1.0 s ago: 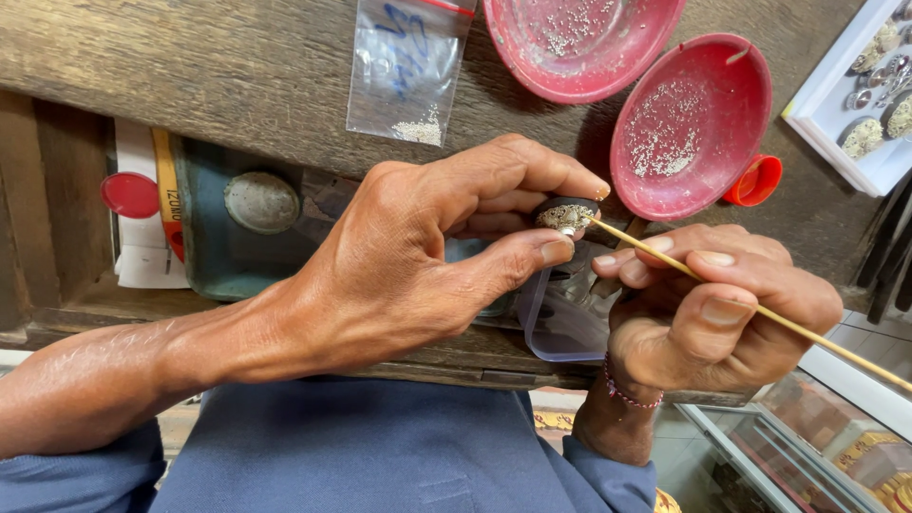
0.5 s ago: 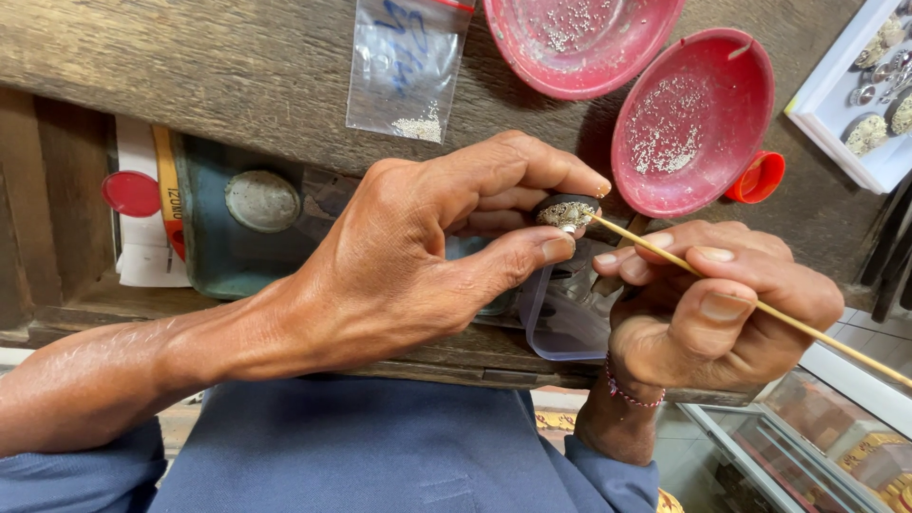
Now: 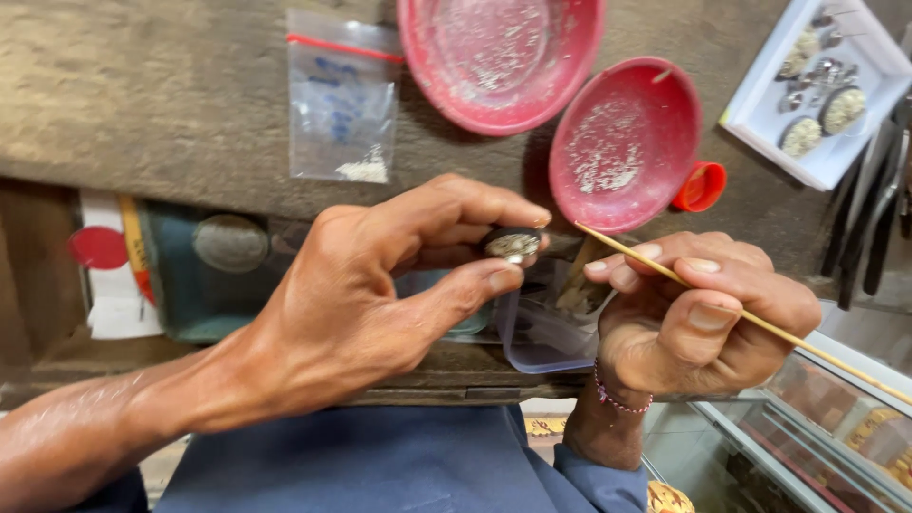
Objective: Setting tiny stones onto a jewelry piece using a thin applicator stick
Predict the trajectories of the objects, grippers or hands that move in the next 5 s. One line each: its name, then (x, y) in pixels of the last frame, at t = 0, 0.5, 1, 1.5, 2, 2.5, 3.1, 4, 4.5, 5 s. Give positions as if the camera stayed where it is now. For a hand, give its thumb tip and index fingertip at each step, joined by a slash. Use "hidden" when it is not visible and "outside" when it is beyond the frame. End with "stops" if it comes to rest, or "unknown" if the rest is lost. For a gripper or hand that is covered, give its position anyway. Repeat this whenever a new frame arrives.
ornate silver jewelry piece on a dark round base: (512, 245) (517, 239) (526, 238) (528, 235) (522, 237) (516, 238) (516, 238) (514, 227) (507, 236) (502, 222)
thin wooden applicator stick: (741, 313) (737, 310) (706, 310) (705, 308) (736, 291) (734, 278) (727, 279) (731, 304) (703, 314) (708, 313)
left hand: (512, 274)/(540, 220) (518, 270)/(543, 213) (531, 267)/(552, 207) (531, 266)/(553, 200) (522, 267)/(547, 208) (515, 268)/(541, 205) (514, 269)/(537, 209) (516, 258)/(538, 196) (512, 263)/(544, 207) (507, 257)/(529, 194)
right hand: (727, 288)/(702, 272) (694, 269)/(691, 253) (665, 268)/(670, 255) (664, 268)/(664, 259) (695, 249)/(701, 238) (694, 229)/(688, 220) (687, 229)/(675, 219) (724, 280)/(712, 266) (684, 289)/(673, 273) (686, 292)/(682, 268)

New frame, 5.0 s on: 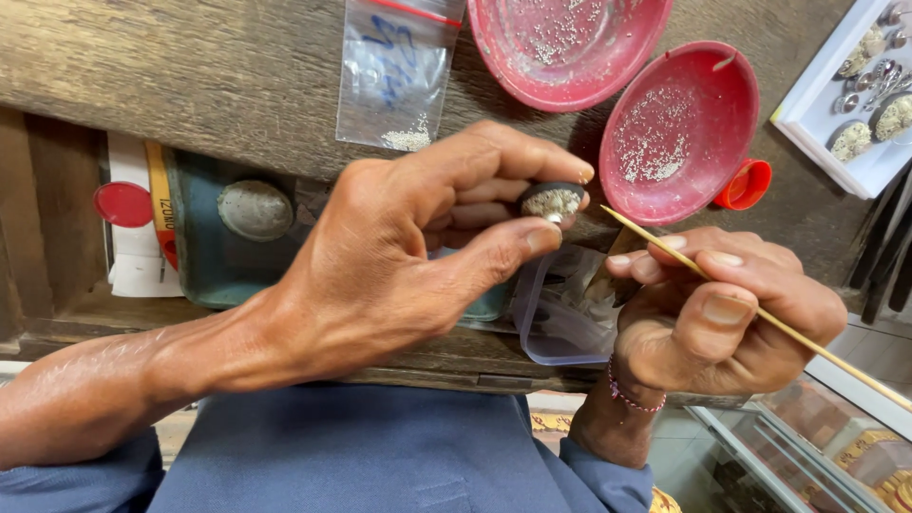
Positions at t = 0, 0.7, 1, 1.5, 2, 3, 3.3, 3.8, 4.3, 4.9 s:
ornate silver jewelry piece on a dark round base: (551, 201) (525, 149) (521, 144) (523, 148) (528, 158) (557, 218) stops
thin wooden applicator stick: (758, 311) (727, 323) (714, 332) (712, 335) (729, 324) (755, 323) (757, 325) (752, 319) (754, 323) (747, 339)
left hand: (554, 238)/(584, 173) (526, 193)/(542, 112) (520, 185)/(541, 105) (527, 190)/(546, 110) (533, 198)/(551, 126) (558, 254)/(590, 194) (559, 254)/(591, 194) (560, 252)/(592, 192) (559, 252)/(589, 191) (565, 254)/(574, 195)
right hand: (740, 287)/(729, 264) (667, 269)/(665, 252) (649, 266)/(648, 245) (644, 263)/(629, 245) (680, 283)/(679, 261) (714, 287)/(709, 275) (709, 286)/(706, 275) (702, 282)/(701, 267) (712, 285)/(706, 272) (699, 296)/(697, 275)

